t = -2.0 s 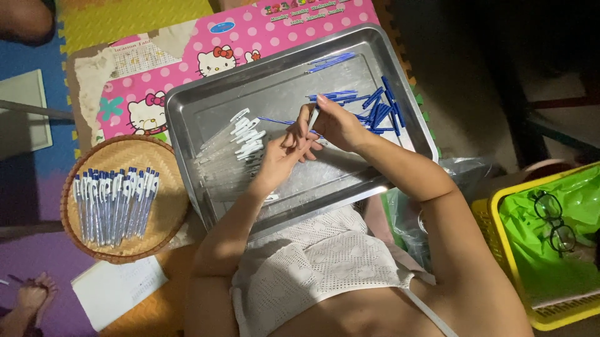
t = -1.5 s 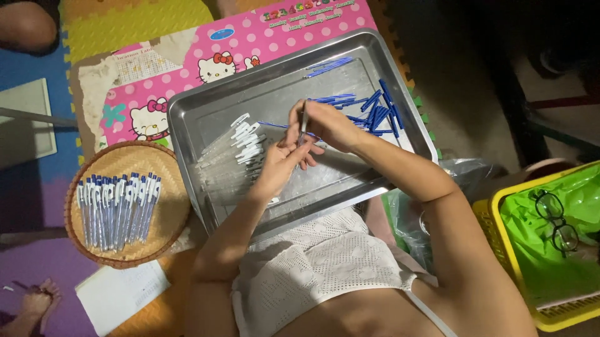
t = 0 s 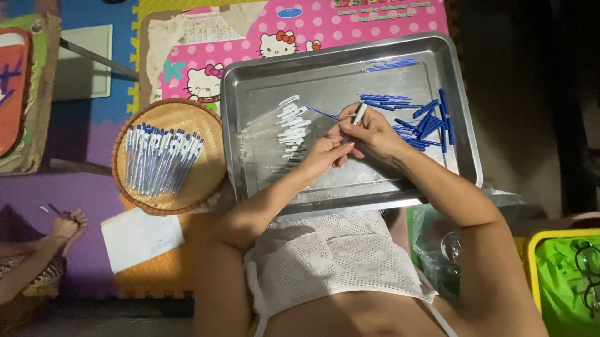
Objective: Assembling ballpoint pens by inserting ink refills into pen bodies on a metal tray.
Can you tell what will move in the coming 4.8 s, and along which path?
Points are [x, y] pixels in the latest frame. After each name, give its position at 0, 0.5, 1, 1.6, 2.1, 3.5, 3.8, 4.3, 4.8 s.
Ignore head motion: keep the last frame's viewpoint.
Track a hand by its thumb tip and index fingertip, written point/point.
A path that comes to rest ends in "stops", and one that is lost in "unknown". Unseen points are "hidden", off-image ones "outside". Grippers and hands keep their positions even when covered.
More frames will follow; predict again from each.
clear pen with white clip and blue button: [354, 123] [357, 125] [357, 124] [363, 110] [363, 112] [360, 113] [364, 111] [217, 119] [157, 165]
left hand: [353, 142]/[356, 145] [354, 143]/[360, 142] [363, 138]/[350, 165] [347, 143]/[353, 129] [343, 142]/[351, 129] [344, 138]/[348, 130] [347, 140]/[353, 132] [221, 128]/[224, 117] [165, 184]/[159, 174]
right hand: [344, 130]/[341, 118] [374, 94]/[344, 126] [343, 130]/[339, 116] [360, 101]/[355, 91] [366, 95]/[360, 93] [350, 117]/[348, 100] [353, 111]/[348, 104] [375, 93]/[358, 90] [378, 89]/[362, 83]

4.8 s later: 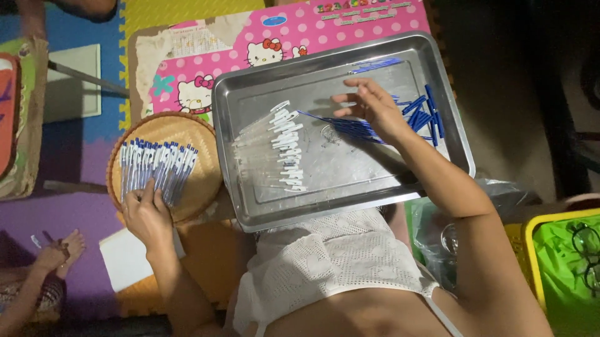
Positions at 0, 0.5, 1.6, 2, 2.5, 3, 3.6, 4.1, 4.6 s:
left hand: [159, 192]/[152, 183] [161, 197]/[152, 181] [290, 83]/[289, 83] [353, 133]/[359, 127] [316, 138]/[319, 130] [308, 132]/[312, 126] [304, 131]/[310, 126] [311, 132]/[313, 125] [319, 135]/[313, 124]
right hand: [362, 85]/[346, 80] [378, 77]/[365, 69] [380, 67]/[382, 62] [383, 70]/[382, 64] [347, 126]/[339, 129] [347, 123]/[340, 127] [351, 122]/[340, 126] [347, 126]/[338, 128] [338, 134]/[324, 128]

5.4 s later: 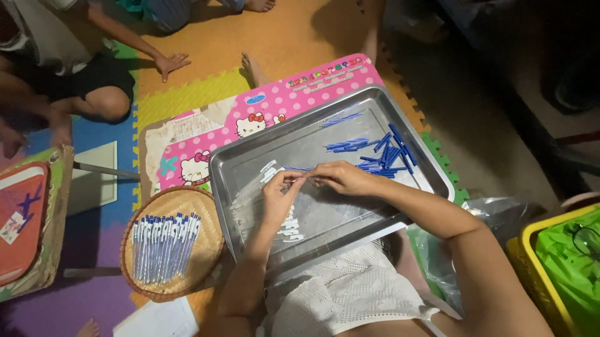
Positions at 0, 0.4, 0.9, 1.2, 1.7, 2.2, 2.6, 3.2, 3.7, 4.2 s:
thin blue ink refill: [317, 175] [318, 173] [317, 175] [318, 175] [320, 174] [316, 175] [316, 175] [313, 169] [310, 164] [309, 165]
left hand: [305, 180]/[301, 176] [301, 178]/[299, 173] [301, 179]/[300, 176] [302, 179]/[302, 176] [305, 181]/[304, 179] [304, 181]/[304, 178] [303, 180]/[303, 178] [298, 175]/[290, 158] [295, 173]/[289, 168] [286, 168]/[283, 167]
right hand: [317, 180]/[308, 180] [318, 176]/[307, 174] [316, 180]/[309, 175] [315, 178]/[311, 175] [315, 179]/[313, 176] [315, 178]/[313, 175] [315, 178]/[313, 176] [321, 101]/[322, 102] [304, 168]/[301, 166] [308, 174]/[301, 158]

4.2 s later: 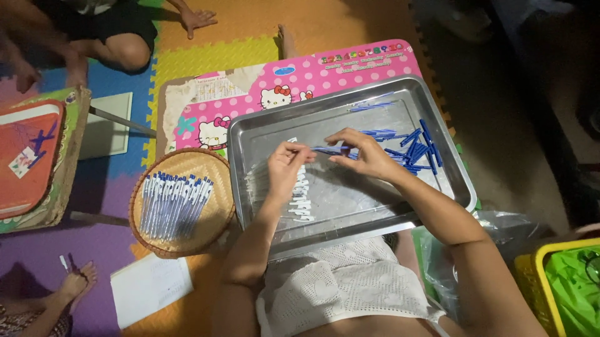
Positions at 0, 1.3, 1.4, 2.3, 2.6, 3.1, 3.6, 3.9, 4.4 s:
thin blue ink refill: [333, 150] [338, 141] [338, 141] [348, 136] stops
clear pen barrel with white clip: hidden hidden hidden hidden hidden [303, 164] [306, 167] [307, 168] [317, 175]
left hand: [307, 149]/[304, 148] [318, 154]/[312, 153] [318, 154]/[312, 153] [287, 159]/[290, 150] [288, 153]/[290, 146] [317, 159]/[318, 150] [322, 161]/[318, 151] [322, 161]/[318, 150] [326, 169]/[327, 157]
right hand: [331, 159]/[326, 141] [338, 140]/[330, 139] [338, 141]/[331, 140] [341, 138]/[334, 136] [342, 135]/[335, 135] [349, 137]/[340, 132] [346, 139]/[339, 134] [343, 142]/[337, 138] [337, 150]/[339, 127]

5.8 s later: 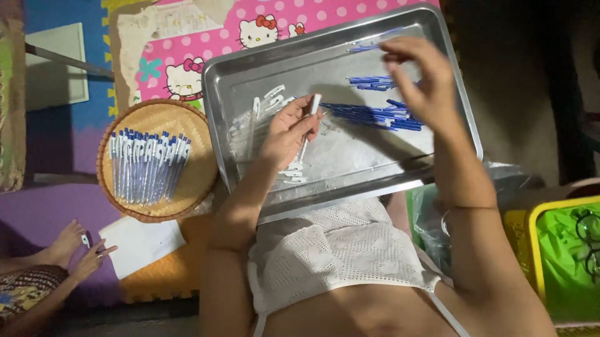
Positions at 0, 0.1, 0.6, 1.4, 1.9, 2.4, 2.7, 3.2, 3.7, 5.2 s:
clear pen barrel with white clip: [307, 126] [307, 127] [309, 128] [313, 134] [318, 138] [321, 140] [322, 139] [327, 128] [330, 120] [335, 113]
blue pen plunger tube: hidden hidden hidden [359, 95] [357, 100] [347, 109] [350, 103] [353, 93] [352, 87] hidden
left hand: [313, 121]/[317, 99] [309, 117]/[317, 99] [315, 118]/[321, 102] [317, 127]/[328, 111] [324, 129]/[335, 116] [326, 131]/[336, 118] [327, 129]/[336, 116] [329, 133]/[339, 120] [332, 128]/[338, 109] [337, 125]/[341, 122]
right hand: [386, 65]/[384, 46] [404, 73]/[402, 62] [405, 113]/[410, 102] [361, 96]/[361, 71] [360, 98]/[365, 77] [349, 110]/[350, 95] [353, 99]/[349, 85] [354, 94]/[353, 73] [339, 110]/[342, 79] [352, 76]/[322, 111]

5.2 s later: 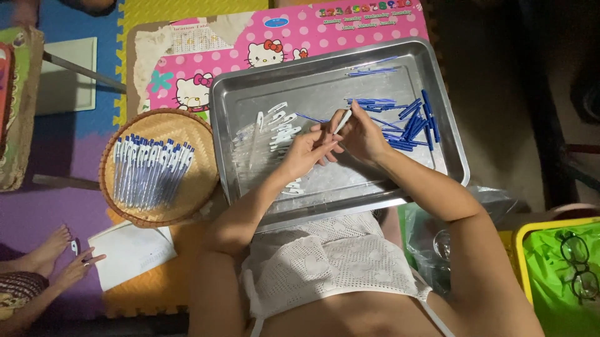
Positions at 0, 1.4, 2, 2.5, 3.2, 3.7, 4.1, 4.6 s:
left hand: [336, 143]/[340, 141] [337, 145]/[333, 150] [329, 139]/[335, 117] [129, 176]/[117, 160] [242, 133]/[245, 118] [312, 136]/[308, 127] [312, 134]/[322, 124] [312, 131]/[319, 121]
right hand: [353, 98]/[325, 127] [330, 129]/[325, 121] [339, 128]/[329, 105] [335, 121]/[329, 101] [375, 80]/[371, 74] [366, 105]/[365, 101] [372, 97]/[369, 90] [367, 112]/[368, 104]

